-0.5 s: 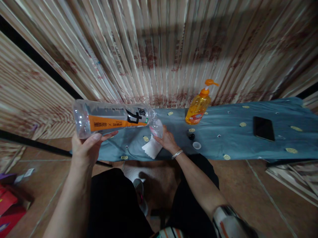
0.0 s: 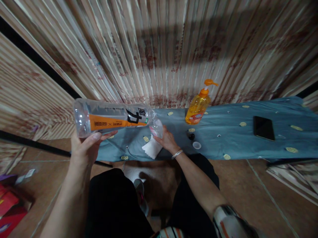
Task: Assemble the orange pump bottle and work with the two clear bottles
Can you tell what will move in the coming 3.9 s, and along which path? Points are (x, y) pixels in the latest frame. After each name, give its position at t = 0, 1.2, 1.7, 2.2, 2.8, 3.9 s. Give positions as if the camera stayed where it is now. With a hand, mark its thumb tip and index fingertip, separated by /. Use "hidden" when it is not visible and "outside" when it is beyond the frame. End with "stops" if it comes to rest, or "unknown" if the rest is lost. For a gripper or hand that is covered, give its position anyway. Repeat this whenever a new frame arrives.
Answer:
large clear bottle with orange label: (114, 117) (115, 114) (115, 113) (115, 111) (116, 110) (117, 104)
left hand: (104, 132)/(96, 112) (105, 128)/(85, 98) (105, 127)/(87, 96) (105, 125)/(91, 99) (104, 122)/(96, 99) (104, 116)/(100, 95)

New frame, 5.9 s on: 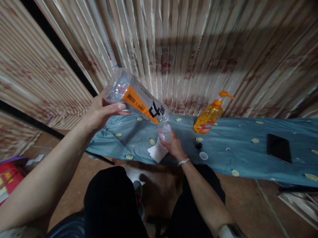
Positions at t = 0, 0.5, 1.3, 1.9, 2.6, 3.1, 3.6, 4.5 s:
large clear bottle with orange label: (137, 97) (137, 97) (132, 105) (130, 119) (134, 132) (136, 136) (133, 128) (134, 121)
left hand: (127, 107)/(125, 90) (127, 107)/(125, 90) (121, 116)/(112, 93) (115, 128)/(108, 112) (118, 139)/(120, 136) (120, 142)/(124, 142) (123, 141)/(125, 138) (141, 138)/(138, 133)
right hand: (162, 141)/(167, 133) (162, 141)/(167, 133) (162, 141)/(167, 133) (162, 141)/(167, 133) (162, 141)/(171, 130) stops

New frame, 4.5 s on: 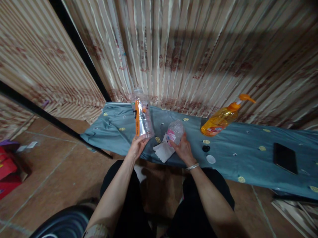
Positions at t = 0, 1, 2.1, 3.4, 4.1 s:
large clear bottle with orange label: (143, 116) (148, 120) stops
black bottle cap: (206, 148) (206, 148) (206, 148) (180, 120) (179, 122)
left hand: (147, 134)/(143, 129) (146, 126)/(144, 123) (179, 142)/(169, 125) (177, 136)/(173, 130) (179, 144)/(172, 130)
right hand: (169, 140)/(179, 130) (170, 141)/(179, 130) (175, 148)/(181, 132) (181, 124)/(176, 122) (178, 127)/(179, 121)

